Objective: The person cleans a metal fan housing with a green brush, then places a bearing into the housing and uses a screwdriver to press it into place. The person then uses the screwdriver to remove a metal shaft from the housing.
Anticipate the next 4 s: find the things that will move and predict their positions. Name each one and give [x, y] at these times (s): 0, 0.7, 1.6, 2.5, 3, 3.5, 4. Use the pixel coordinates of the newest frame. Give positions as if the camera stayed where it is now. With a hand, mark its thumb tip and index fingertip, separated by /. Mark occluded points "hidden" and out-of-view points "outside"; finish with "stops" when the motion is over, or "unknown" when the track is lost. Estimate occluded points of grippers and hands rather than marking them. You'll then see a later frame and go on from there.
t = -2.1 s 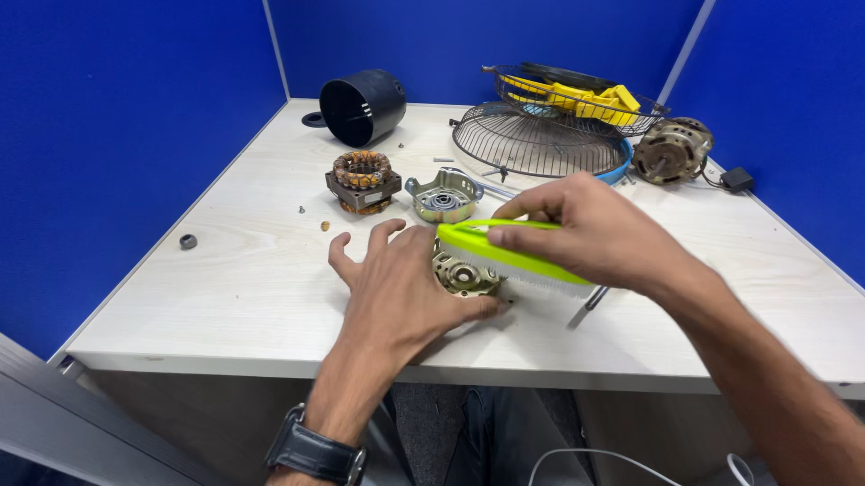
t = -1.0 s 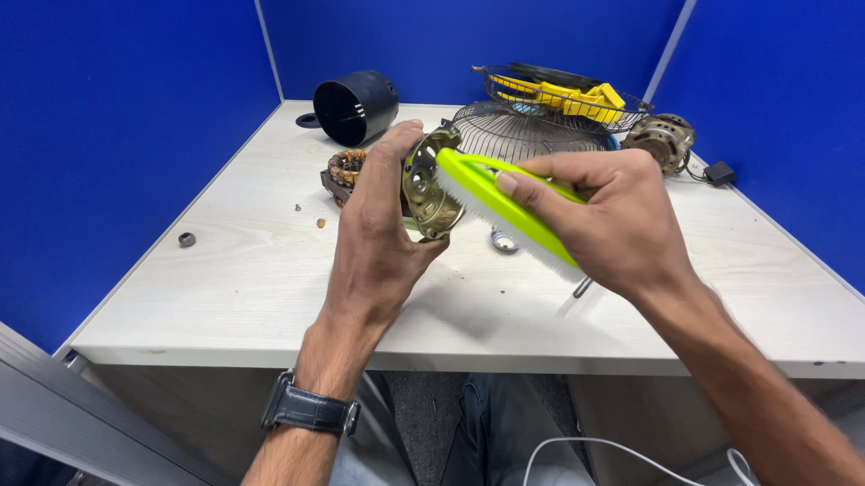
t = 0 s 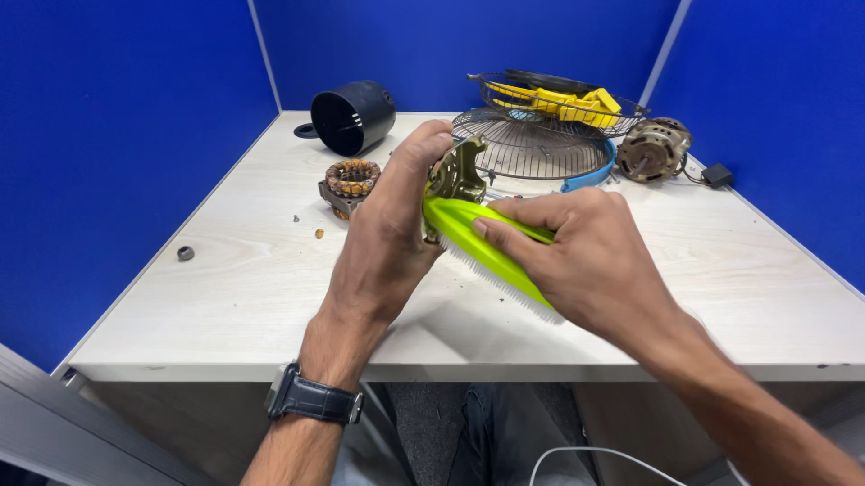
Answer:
green scrub brush: [493, 254] [524, 173] [514, 189] [496, 249] [544, 181] [493, 222] [510, 212]
brass-colored metal motor housing: [453, 178] [448, 175] [441, 205] [443, 170] [424, 191] [444, 160] [446, 196]
left hand: [456, 221]/[453, 137] [510, 222]/[409, 120] [485, 251]/[434, 156] [467, 217]/[431, 131] [468, 245]/[413, 158] [482, 231]/[439, 138] [464, 211]/[450, 132]
right hand: [481, 206]/[482, 187] [506, 175]/[503, 166] [504, 227]/[507, 159] [477, 230]/[469, 217] [546, 159]/[531, 158] [478, 171]/[463, 193] [500, 173]/[486, 189]

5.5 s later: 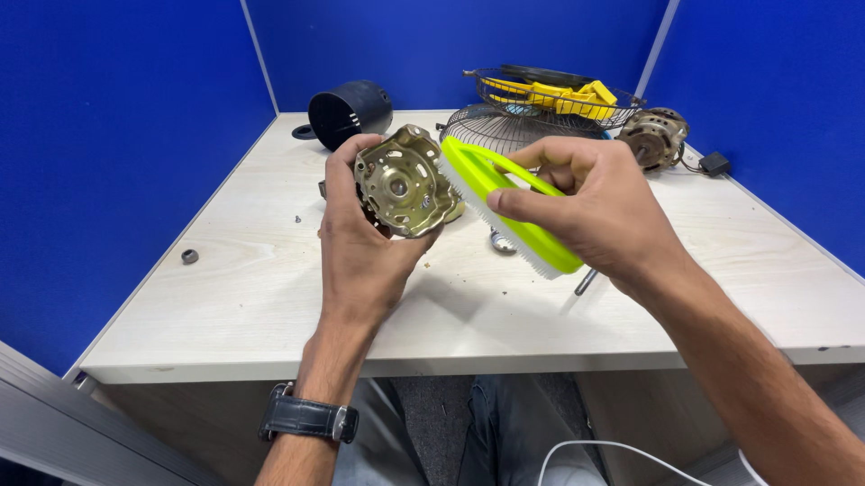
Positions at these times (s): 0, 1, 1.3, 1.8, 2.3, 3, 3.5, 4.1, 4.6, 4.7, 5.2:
green scrub brush: [511, 205] [476, 227] [485, 225] [504, 232] [481, 246] [506, 250] [488, 238] [482, 211] [487, 195] [482, 217] [516, 181]
brass-colored metal motor housing: [404, 182] [425, 186] [437, 157] [427, 205] [424, 166] [423, 192] [425, 185] [424, 201] [431, 206] [431, 209] [420, 206]
left hand: [451, 222]/[384, 141] [458, 215]/[408, 139] [440, 220]/[416, 150] [441, 221]/[410, 143] [432, 209]/[401, 138] [424, 217]/[405, 141] [417, 217]/[407, 141] [435, 228]/[409, 144] [448, 239]/[410, 157] [448, 242]/[412, 157] [447, 248]/[403, 172]
right hand: [501, 203]/[501, 180] [470, 187]/[476, 210] [481, 175]/[466, 197] [502, 195]/[489, 211] [470, 194]/[461, 216] [476, 222]/[490, 237] [484, 253]/[489, 227] [487, 239]/[480, 202] [491, 217]/[484, 164] [493, 242]/[481, 195] [519, 195]/[523, 156]

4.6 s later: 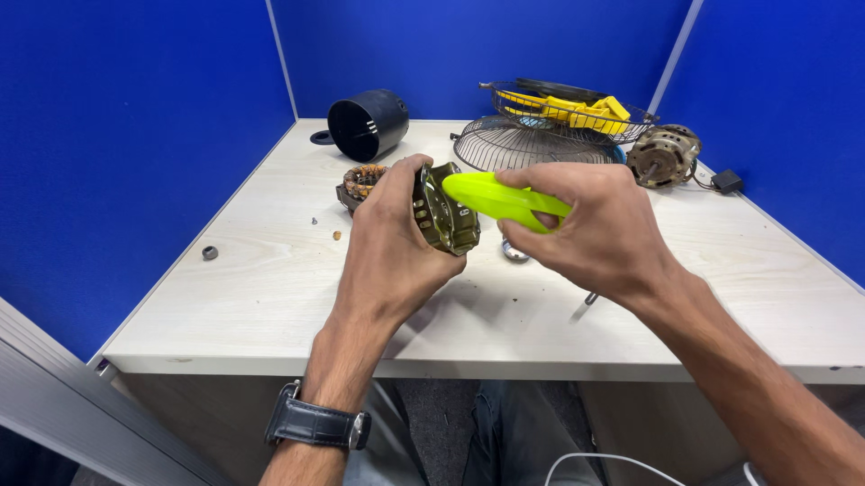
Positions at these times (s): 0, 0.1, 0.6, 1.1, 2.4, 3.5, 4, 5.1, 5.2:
green scrub brush: [503, 200] [496, 221] [531, 188] [492, 213] [509, 190] [506, 237] [499, 253] [510, 234] [508, 259]
brass-colored metal motor housing: [447, 209] [447, 212] [436, 209] [446, 206] [443, 201] [453, 170] [450, 174] [433, 210] [449, 208]
left hand: [463, 241]/[429, 161] [463, 245]/[431, 161] [462, 250]/[421, 175] [476, 237]/[435, 162] [489, 235]/[432, 149] [472, 235]/[433, 150] [461, 234]/[424, 154] [463, 259]/[419, 170] [455, 260]/[430, 171]
right hand: [505, 221]/[501, 170] [507, 246]/[496, 199] [533, 201]/[538, 163] [490, 234]/[501, 201] [522, 145]/[468, 171] [506, 179]/[506, 194] [495, 218]/[481, 241] [499, 253]/[503, 215] [504, 276]/[505, 240]

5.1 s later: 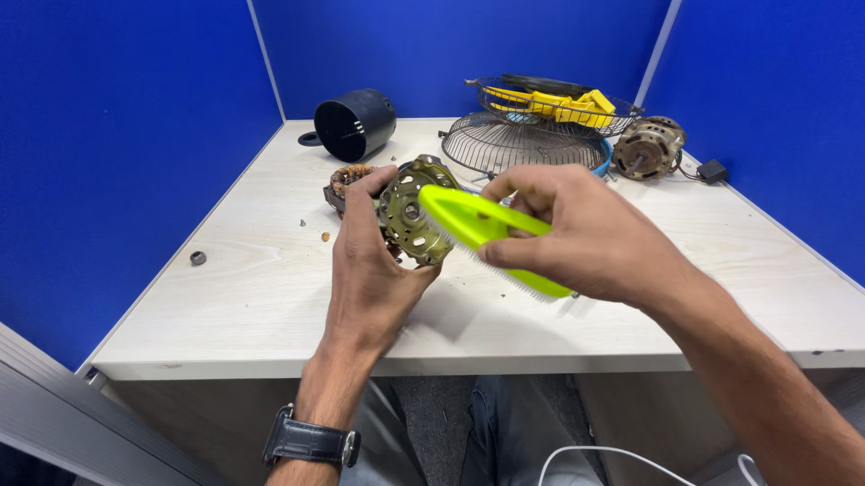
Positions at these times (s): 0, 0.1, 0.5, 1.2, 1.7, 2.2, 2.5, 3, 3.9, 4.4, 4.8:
green scrub brush: [489, 234] [489, 259] [547, 223] [462, 268] [465, 254] [539, 222] stops
brass-colored metal motor housing: [415, 212] [431, 209] [333, 214] [329, 228] [294, 225] [239, 239] [253, 236] [340, 230] [384, 250] [391, 255] [402, 264]
black star-shaped spring washer: hidden hidden [388, 264] [388, 264] [388, 264] [379, 271] [389, 270] [420, 273] [455, 257] [461, 259] [462, 261]
left hand: [447, 259]/[400, 172] [439, 261]/[410, 173] [377, 242]/[295, 208] [368, 271]/[301, 204] [340, 251]/[257, 203] [299, 257]/[189, 226] [306, 256]/[208, 221] [378, 259]/[305, 214] [412, 276]/[353, 245] [421, 291]/[361, 240] [432, 300]/[366, 255]
right hand: [480, 253]/[485, 215] [487, 276]/[488, 239] [538, 214]/[545, 205] [464, 256]/[467, 243] [482, 254]/[483, 221] [395, 278]/[378, 266] [400, 281]/[389, 267] [426, 291]/[421, 273] [462, 272]/[450, 254] [468, 271]/[459, 259] [464, 275]/[463, 256]

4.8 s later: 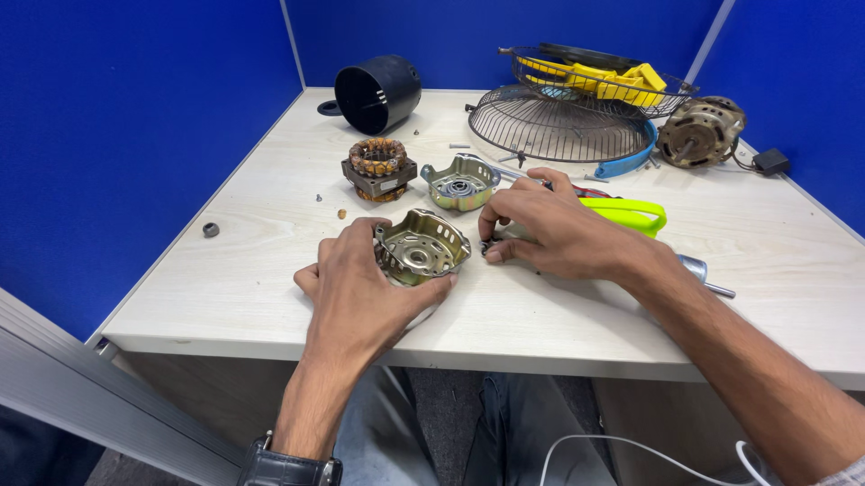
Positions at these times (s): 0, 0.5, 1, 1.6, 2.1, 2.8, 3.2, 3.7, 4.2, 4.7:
green scrub brush: [622, 216] [622, 216] [622, 216] [622, 216] [622, 216] [622, 216] [622, 216] [579, 223] [607, 220] [632, 205]
black star-shaped spring washer: [487, 248] [459, 194] [441, 252] [444, 258] [439, 258] stops
metal rotor with shaft: [691, 271] [691, 271] [691, 271] [691, 271] [691, 271] [691, 271] [691, 271] [691, 271] [671, 266] [668, 224]
left hand: [453, 289]/[384, 237] [462, 299]/[391, 242] [465, 301]/[397, 220] [456, 298]/[421, 256] [455, 297]/[426, 270] [450, 295]/[399, 220] [449, 297]/[397, 224] [450, 296]/[401, 231] stops
right hand: [488, 264]/[487, 243] [473, 203]/[460, 189] [449, 252]/[435, 237] [446, 253]/[437, 238] [452, 261]/[437, 243] [444, 233]/[436, 219] [546, 178]/[542, 168] [582, 217]/[575, 192] [623, 284]/[613, 233] [646, 244]/[662, 203]

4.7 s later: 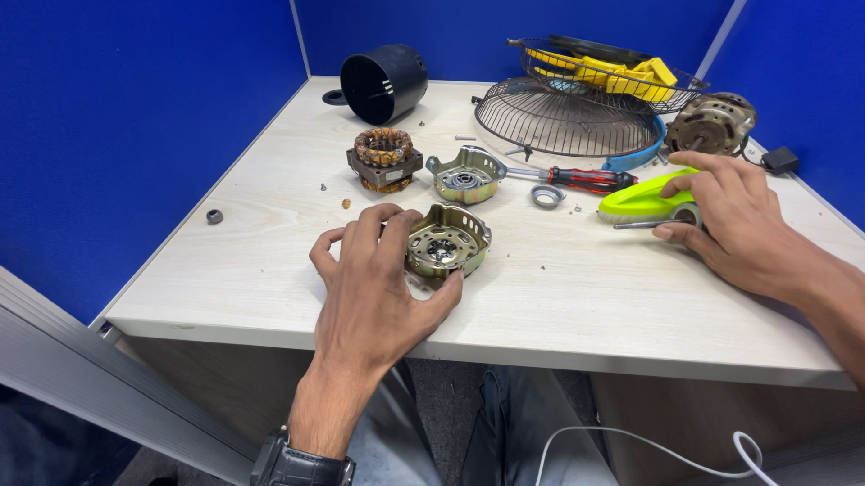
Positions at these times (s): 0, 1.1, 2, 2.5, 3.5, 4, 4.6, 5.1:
green scrub brush: [649, 198] [683, 188] stops
brass-colored metal motor housing: [446, 244] [442, 246] [439, 250] [439, 250] [430, 252] [424, 253] stops
silver bearing retainer ring: [547, 196] [547, 196] [478, 171] [439, 195] [433, 240] [428, 248] [425, 252] [421, 254]
left hand: [457, 288]/[416, 225] [457, 289]/[413, 227] [462, 273]/[399, 202] [450, 222]/[428, 187] [470, 303]/[379, 211] [462, 302]/[385, 221] [457, 297]/[385, 218] [458, 295]/[382, 215]
right hand: [657, 241]/[674, 200] [571, 219]/[571, 189] [494, 148]/[467, 159] [461, 205]/[439, 176] [446, 254]/[432, 213] [445, 257]/[427, 224] [440, 263]/[422, 228] [438, 267]/[421, 229]

